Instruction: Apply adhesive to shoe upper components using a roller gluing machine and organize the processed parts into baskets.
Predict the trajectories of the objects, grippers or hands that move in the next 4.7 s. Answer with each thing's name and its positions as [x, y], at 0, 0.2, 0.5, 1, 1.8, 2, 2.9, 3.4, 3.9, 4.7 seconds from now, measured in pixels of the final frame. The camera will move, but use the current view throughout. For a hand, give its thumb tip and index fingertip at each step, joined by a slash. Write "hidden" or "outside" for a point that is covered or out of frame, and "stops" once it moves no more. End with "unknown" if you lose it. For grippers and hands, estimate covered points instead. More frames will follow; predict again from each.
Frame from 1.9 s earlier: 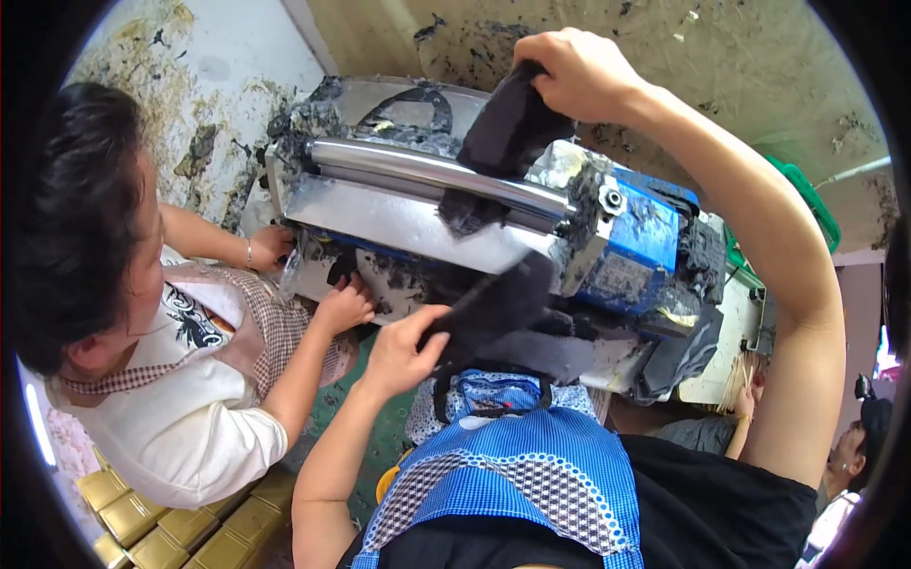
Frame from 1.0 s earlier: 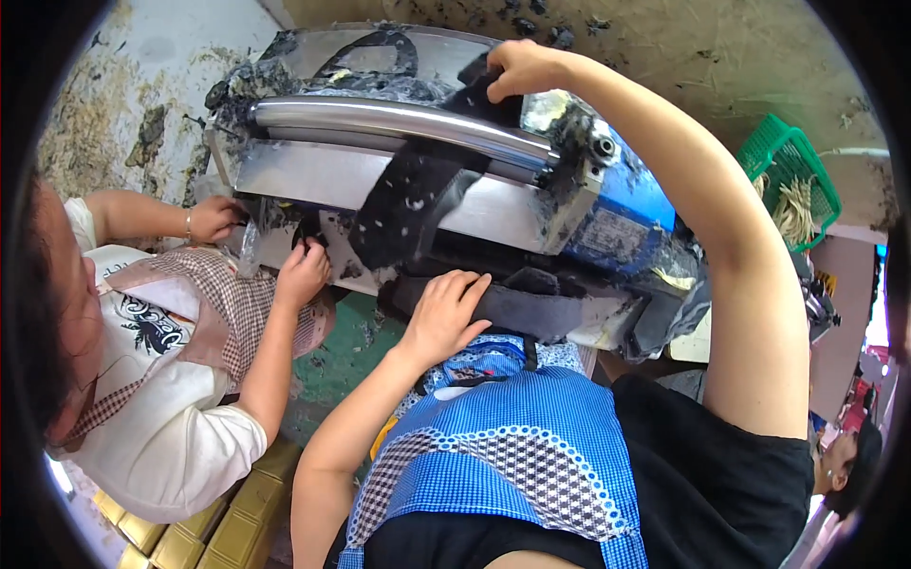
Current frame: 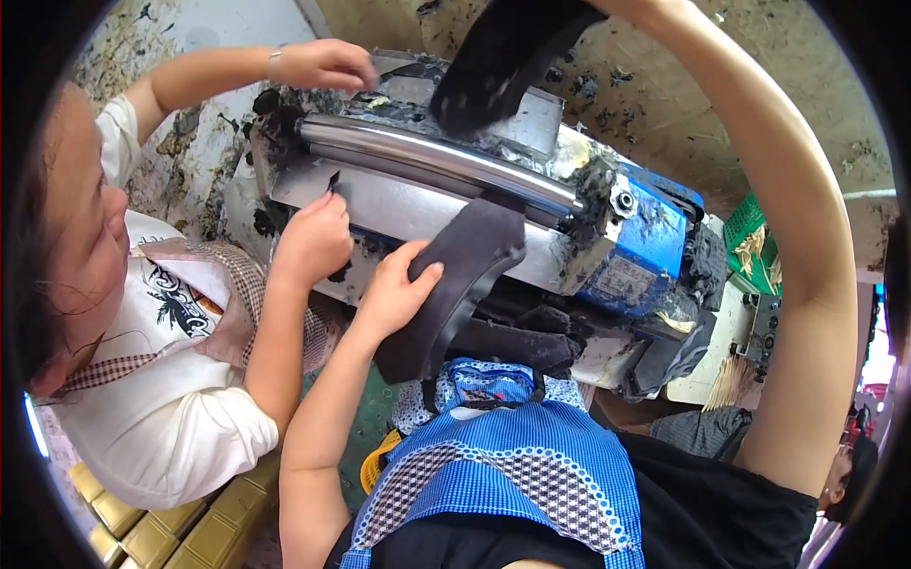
black plush shoe piece: [501, 60] [524, 24] [487, 91] [499, 94] [485, 97] [479, 78] hidden hidden hidden hidden
black plush shoe piece: [458, 277] [460, 256] [467, 277] [465, 273] [457, 220] [510, 137] [516, 61] hidden hidden hidden
black plush shoe piece: [520, 346] [520, 346] [520, 346] [520, 346] [520, 354] [462, 315] [493, 236] [457, 217] [505, 149] [794, 290]
black plush shoe piece: hidden hidden hidden hidden hidden [516, 339] [516, 339] [516, 339] [519, 353] [538, 343]
left hand: [437, 269]/[432, 247] [423, 264]/[413, 233] [443, 279]/[440, 249] [470, 227]/[453, 212] [472, 365]/[478, 347] [441, 315]/[434, 291] [472, 228]/[477, 213] [429, 319]/[434, 305] [481, 344]/[491, 333] [480, 350]/[495, 306]
right hand: outside [547, 42]/[541, 36] [496, 123]/[510, 121] [525, 118]/[537, 111] [528, 113]/[532, 99] [536, 86]/[541, 67] [537, 115]/[542, 109] [533, 134]/[538, 113] [567, 118]/[582, 97] [741, 346]/[750, 326]

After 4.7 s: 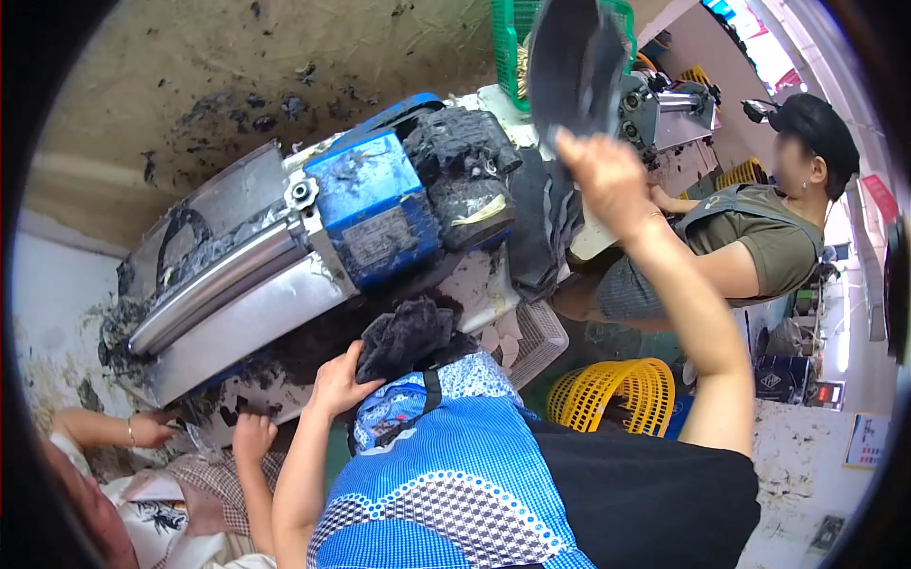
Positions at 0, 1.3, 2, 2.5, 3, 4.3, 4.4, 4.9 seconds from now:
black plush shoe piece: [403, 339] [363, 355] [250, 330] [250, 323] [188, 224] [159, 259] hidden hidden
black plush shoe piece: hidden hidden [340, 360] [401, 350] [288, 385] [201, 250] [192, 242] [286, 47]
black plush shoe piece: hidden hidden hidden hidden [378, 349] [388, 363] [394, 352] [392, 370]
left hand: [378, 381]/[356, 339] [381, 385]/[379, 366] [254, 349]/[234, 340] [390, 380]/[388, 364] [286, 385]/[270, 368] [384, 397]/[382, 368] [385, 388]/[388, 361] [375, 413]/[377, 381]
right hand: [576, 167]/[561, 143] [230, 245]/[222, 260] [212, 263]/[264, 244] [233, 207]/[199, 201] [171, 153]/[146, 149] [200, 187]/[197, 163] [190, 177]/[190, 151] outside

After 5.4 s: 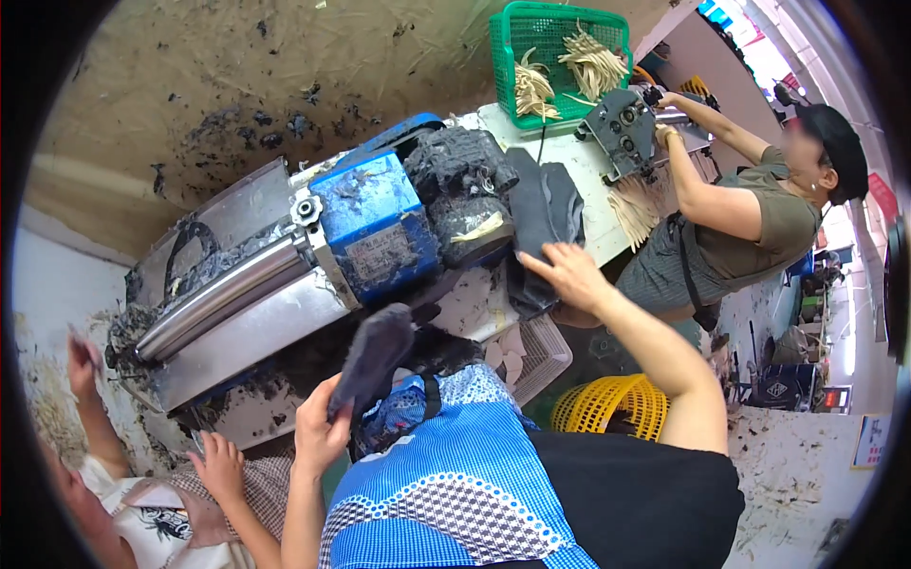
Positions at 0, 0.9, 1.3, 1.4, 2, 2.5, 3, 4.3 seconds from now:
black plush shoe piece: [370, 358] [266, 352] [248, 349] [239, 338] [192, 239] [189, 141] [227, 213] hidden
black plush shoe piece: hidden [382, 354] [409, 361] [392, 363] [378, 367] [259, 384] [284, 343] [195, 200]
black plush shoe piece: hidden hidden hidden hidden hidden hidden [331, 353] [276, 363]
left hand: [345, 406]/[343, 379] [303, 418]/[274, 412] [410, 378]/[394, 358] [401, 383]/[382, 356] [382, 380]/[358, 349] [289, 381]/[261, 359] [278, 399]/[254, 391] [271, 368]/[258, 357]
right hand: [550, 272]/[525, 252] [217, 271]/[247, 251] [228, 256]/[223, 244] [223, 249]/[217, 237] [175, 158]/[183, 142] [181, 28]/[166, 23] [246, 243]/[257, 235] [164, 109]/[159, 103]

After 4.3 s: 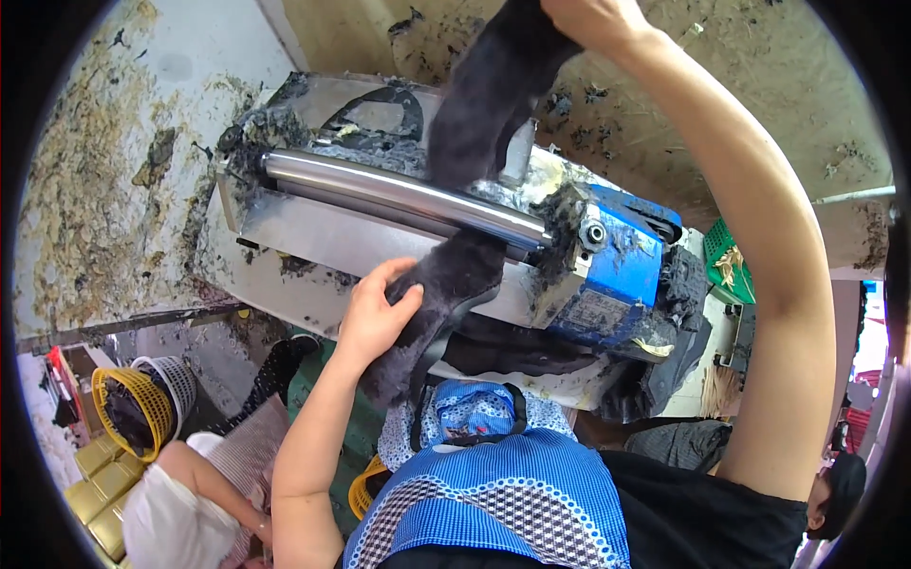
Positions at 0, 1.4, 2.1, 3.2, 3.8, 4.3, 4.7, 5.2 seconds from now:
black plush shoe piece: [491, 92] [474, 133] hidden hidden hidden hidden hidden hidden
black plush shoe piece: [438, 302] [428, 274] [500, 160] hidden hidden hidden hidden hidden
black plush shoe piece: [520, 349] [520, 349] [473, 335] [487, 346] [446, 284] [442, 260] [482, 154] [514, 60]
black plush shoe piece: hidden hidden hidden [493, 340] [493, 340] [493, 340] [471, 337] [436, 328]
left hand: [418, 294]/[409, 270] [492, 362]/[498, 326] [469, 367]/[477, 339] [441, 357]/[448, 328] [399, 319]/[389, 294] [488, 348]/[504, 326] [495, 346]/[503, 333] [427, 332]/[429, 314]
right hand: outside [491, 168]/[497, 148] [569, 132]/[590, 115] [658, 385]/[679, 363] [457, 167]/[488, 180] [502, 170]/[497, 144] [533, 91]/[528, 73] outside

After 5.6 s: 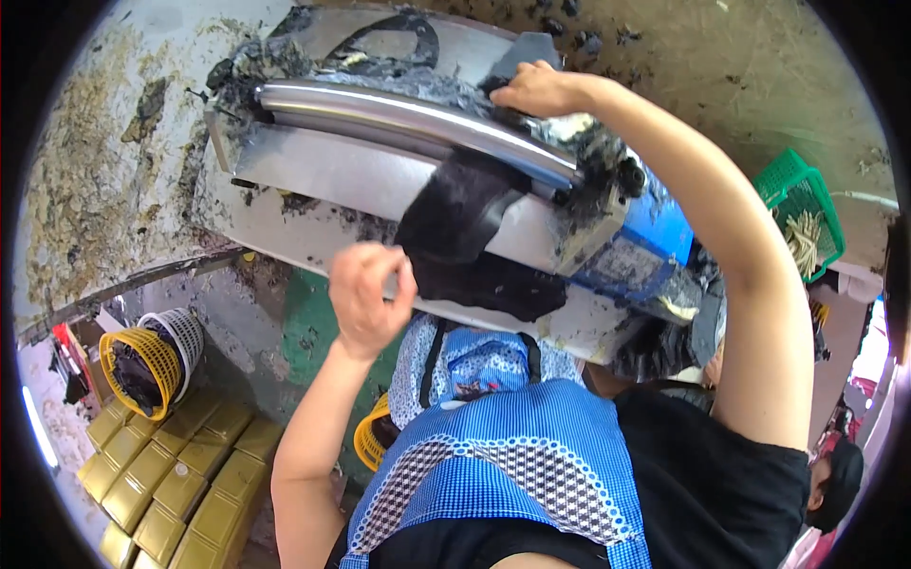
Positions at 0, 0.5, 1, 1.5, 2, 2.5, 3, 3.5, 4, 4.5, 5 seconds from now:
black plush shoe piece: [458, 206] [426, 194] [492, 52] [505, 7] [472, 57] [460, 111] [464, 163] [798, 293] hidden hidden hidden
black plush shoe piece: [491, 284] [478, 292] [424, 280] [445, 259] [456, 223] [442, 206] [432, 218] [757, 334] hidden hidden hidden
stack of dark grey shoe pieces: [669, 341] [669, 341] [669, 341] [669, 341] [669, 341] [669, 341] [669, 341] [669, 341] [668, 299] [667, 326] [576, 492]
left hand: [420, 268]/[408, 245] [476, 299]/[484, 276] [409, 305]/[401, 276] [433, 265]/[421, 241] [431, 258]/[412, 204] [393, 222]/[400, 199] [421, 159]/[448, 155] [718, 299]/[719, 261] [700, 294]/[696, 254] [696, 306]/[685, 285] [602, 504]/[613, 485]
right hand: [493, 103]/[505, 97] [503, 96]/[515, 77] outside outside [504, 104]/[517, 104] [483, 198]/[491, 190] [433, 313]/[441, 300] [639, 454]/[665, 455] [669, 343]/[653, 333] [658, 374]/[660, 342] [561, 527]/[562, 511]

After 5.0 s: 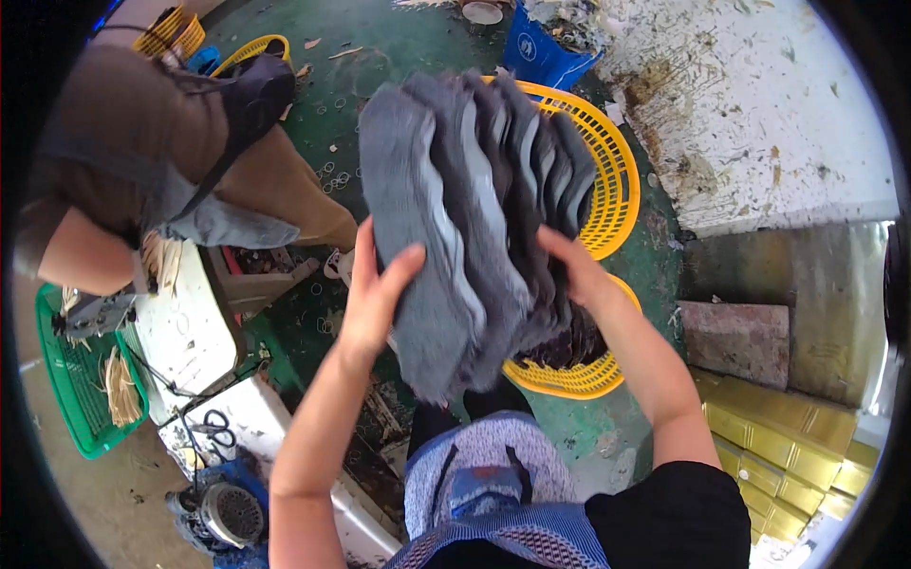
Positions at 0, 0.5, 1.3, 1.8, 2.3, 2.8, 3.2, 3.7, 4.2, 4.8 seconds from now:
stack of dark grey shoe pieces: [463, 228] [482, 179] [482, 179] hidden hidden hidden hidden hidden hidden hidden
bundle of black plush shoe pieces: [569, 346] [569, 346] [569, 346] [569, 346] [579, 308] [601, 308] [590, 310] [588, 311] [586, 308] [611, 340]
left hand: [417, 251]/[388, 214] [465, 225]/[457, 201] [513, 321]/[514, 297] [512, 332]/[502, 318] [518, 331]/[505, 322] [577, 333]/[559, 318] [559, 330]/[524, 309] [561, 330]/[527, 315] [557, 330]/[535, 322] [616, 368]/[583, 343]
right hand: [536, 229]/[513, 216] [557, 244]/[563, 232] [545, 337]/[549, 339] [558, 335]/[564, 328] [549, 342]/[555, 329] [595, 327]/[588, 324] [583, 323]/[577, 331] [577, 324]/[563, 333] [574, 323]/[558, 330] [614, 350]/[602, 352]

